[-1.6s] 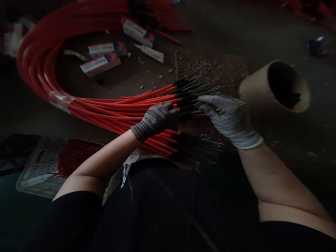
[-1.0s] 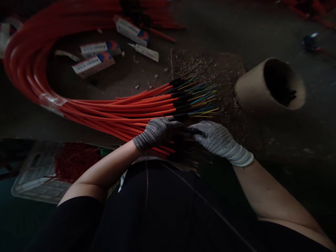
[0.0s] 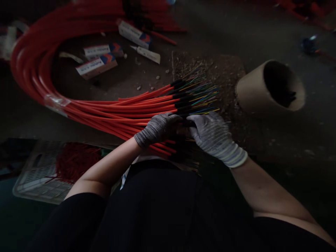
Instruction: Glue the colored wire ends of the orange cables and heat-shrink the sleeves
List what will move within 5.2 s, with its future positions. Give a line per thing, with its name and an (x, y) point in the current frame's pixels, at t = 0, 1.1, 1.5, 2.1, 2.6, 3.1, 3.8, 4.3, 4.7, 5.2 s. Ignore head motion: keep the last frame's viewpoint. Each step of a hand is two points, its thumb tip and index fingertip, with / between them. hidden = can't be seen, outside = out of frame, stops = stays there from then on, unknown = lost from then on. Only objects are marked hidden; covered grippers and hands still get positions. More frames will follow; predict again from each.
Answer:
left hand: (178, 127)/(180, 119) (162, 139)/(168, 131) (164, 128)/(165, 125) (165, 127)/(164, 125) (163, 125)/(172, 118) (165, 130)/(162, 126) (165, 127)/(173, 120) (165, 125)/(171, 121) (163, 129)/(161, 125) (166, 129)/(171, 123)
right hand: (192, 125)/(190, 119) (194, 146)/(189, 136) (196, 130)/(193, 123) (184, 124)/(185, 124) (180, 123)/(180, 121) (196, 133)/(193, 130) (177, 127)/(178, 124) (173, 126)/(173, 123) (193, 137)/(192, 133) (180, 130)/(181, 125)

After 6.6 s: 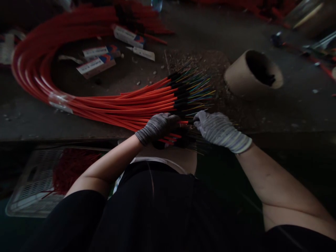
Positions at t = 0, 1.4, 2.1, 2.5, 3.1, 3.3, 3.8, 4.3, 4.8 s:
left hand: (176, 124)/(178, 120) (168, 125)/(172, 119) (165, 119)/(164, 119) (167, 127)/(165, 125) (166, 127)/(168, 123) (166, 123)/(165, 121) (170, 137)/(176, 127) (172, 130)/(177, 124) (168, 134)/(168, 129)
right hand: (196, 123)/(196, 119) (181, 124)/(180, 122) (190, 121)/(187, 114) (200, 125)/(200, 126) (177, 124)/(177, 122) (189, 122)/(186, 117) (191, 135)/(190, 132) (183, 128)/(182, 126) (189, 138)/(188, 134)

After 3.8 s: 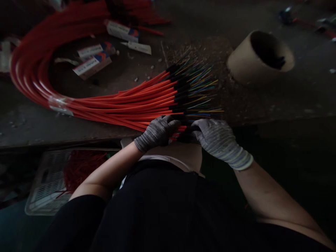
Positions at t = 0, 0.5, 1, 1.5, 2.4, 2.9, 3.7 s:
left hand: (172, 133)/(178, 123) (174, 126)/(179, 120) (170, 130)/(170, 125) (168, 134)/(177, 122) (168, 136)/(168, 130) (171, 130)/(176, 119) (171, 140)/(171, 130)
right hand: (194, 130)/(193, 127) (185, 123)/(184, 121) (192, 133)/(191, 128) (189, 126)/(191, 125) (190, 137)/(185, 132) (193, 127)/(191, 125) (185, 139)/(185, 138)

